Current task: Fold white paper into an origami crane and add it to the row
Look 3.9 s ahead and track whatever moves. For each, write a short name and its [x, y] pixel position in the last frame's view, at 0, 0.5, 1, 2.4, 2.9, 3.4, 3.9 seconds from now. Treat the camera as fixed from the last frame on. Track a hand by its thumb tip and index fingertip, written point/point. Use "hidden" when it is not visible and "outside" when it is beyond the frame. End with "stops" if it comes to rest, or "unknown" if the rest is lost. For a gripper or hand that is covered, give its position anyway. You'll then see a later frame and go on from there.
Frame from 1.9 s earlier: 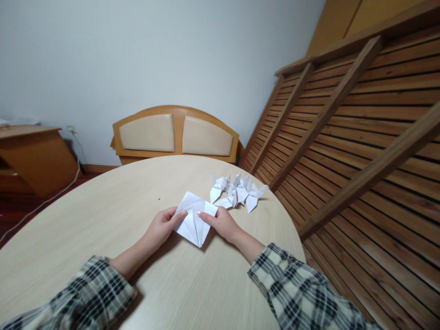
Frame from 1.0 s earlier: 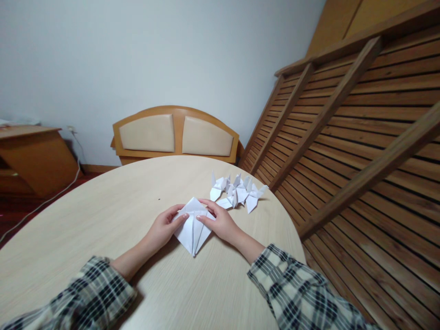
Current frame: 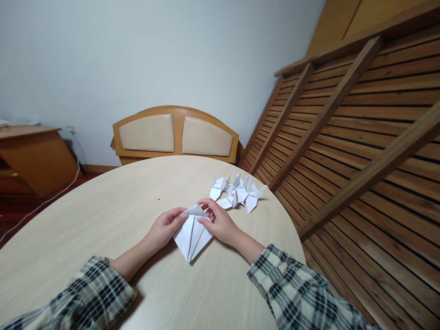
left hand: [191, 215]/[193, 215] [186, 215]/[190, 212] [183, 216]/[190, 215] [194, 222]/[190, 230] [191, 216]/[190, 231] [190, 215]/[188, 230] [188, 213]/[188, 226]
right hand: [199, 220]/[196, 205] [202, 215]/[195, 212] [203, 215]/[194, 213] [195, 220]/[198, 227] [196, 216]/[200, 224] [196, 216]/[199, 223] [200, 208]/[207, 220]

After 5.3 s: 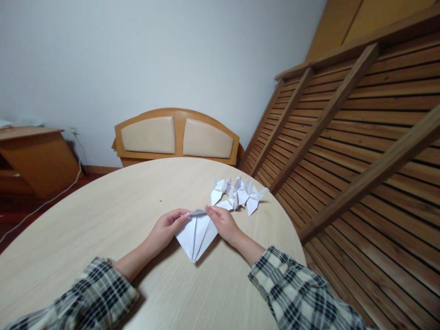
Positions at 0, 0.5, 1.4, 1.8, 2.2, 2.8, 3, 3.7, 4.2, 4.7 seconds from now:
partly folded white origami paper: [197, 235] [198, 235] [193, 228] [193, 226] [195, 222] [197, 221] stops
left hand: [191, 216]/[194, 217] [193, 218]/[194, 224] [188, 211]/[187, 219] [187, 210]/[187, 216] [189, 213]/[187, 200] [187, 220]/[190, 202] [188, 220]/[190, 201] [190, 217]/[189, 212] [189, 216]/[191, 210] [187, 213]/[193, 207]
right hand: [205, 206]/[211, 220] [205, 207]/[213, 221] [208, 205]/[205, 218] [203, 214]/[201, 214] [205, 212]/[201, 207] [206, 210]/[202, 205] stops

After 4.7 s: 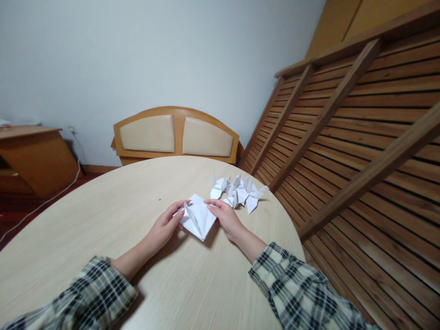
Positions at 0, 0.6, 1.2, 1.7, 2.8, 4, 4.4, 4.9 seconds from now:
partly folded white origami paper: [198, 217] [197, 218] [198, 215] [197, 217] [191, 225] [200, 222] [199, 221] [200, 217]
left hand: [186, 210]/[192, 204] [188, 214]/[190, 205] [186, 219]/[189, 210] [186, 223]/[188, 212] [186, 210]/[188, 212] [188, 210]/[196, 211] [191, 214]/[195, 211] [187, 211]/[194, 209]
right hand: [207, 208]/[204, 203] [207, 207]/[204, 203] [209, 204]/[206, 201] [205, 207]/[202, 202] [199, 214]/[194, 211] [205, 204]/[204, 210] [205, 205]/[204, 212] [209, 201]/[208, 209]

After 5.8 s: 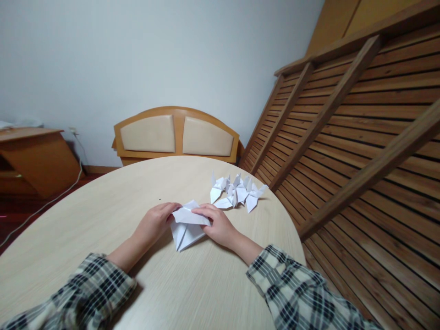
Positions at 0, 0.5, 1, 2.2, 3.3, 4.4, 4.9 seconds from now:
left hand: [169, 216]/[182, 211] [171, 217]/[182, 212] [175, 215]/[183, 213] [184, 211]/[183, 218] [192, 218]/[193, 219] [190, 212]/[186, 226] [194, 222]/[195, 215]
right hand: [205, 225]/[188, 213] [207, 218]/[194, 210] [204, 218]/[194, 212] [202, 206]/[209, 219] [199, 209]/[202, 220] [195, 213]/[203, 225] [201, 204]/[206, 219]

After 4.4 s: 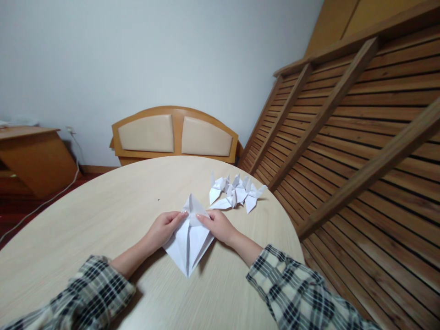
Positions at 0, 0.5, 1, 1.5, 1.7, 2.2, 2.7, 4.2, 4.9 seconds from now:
partly folded white origami paper: [189, 236] [193, 231] [192, 230] [190, 234] [190, 234] [185, 231] [185, 231] [184, 238] [183, 243]
left hand: [190, 214]/[186, 229] [195, 224]/[195, 217] [191, 218]/[191, 216] [189, 220]/[191, 216] [190, 220]/[191, 216] [189, 216]/[186, 218] [190, 218]/[189, 217] [187, 210]/[187, 219] [176, 202]/[178, 204]
right hand: [195, 215]/[203, 227] [201, 206]/[207, 221] [203, 218]/[198, 220] [201, 221]/[194, 222] [200, 220]/[193, 220] [197, 211]/[192, 219] [192, 218]/[190, 218] [188, 225]/[191, 226] [187, 229]/[188, 230]

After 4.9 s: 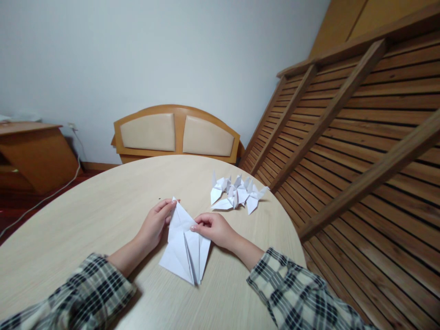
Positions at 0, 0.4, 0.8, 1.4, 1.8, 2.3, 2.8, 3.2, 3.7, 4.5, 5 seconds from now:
partly folded white origami paper: [185, 244] [187, 232] [192, 224] [187, 232] [189, 240] [189, 246] [187, 238] [184, 226] [182, 221] [193, 202] [180, 208]
left hand: [179, 202]/[179, 204] [172, 198]/[179, 202] [192, 214]/[191, 208] [192, 216]/[192, 219] [195, 223]/[192, 230] [197, 226]/[194, 233] [191, 215]/[188, 225] [183, 206]/[182, 214] [180, 203]/[179, 209] [191, 218]/[191, 202] [181, 209]/[192, 208]
right hand: [189, 230]/[190, 230] [194, 218]/[196, 220] [200, 211]/[200, 206] [196, 217]/[195, 209] [193, 219]/[199, 226] [194, 221]/[201, 231] [191, 225]/[193, 230] [192, 226]/[198, 224] [189, 235]/[187, 226] [203, 216]/[200, 211] [201, 226]/[187, 221]

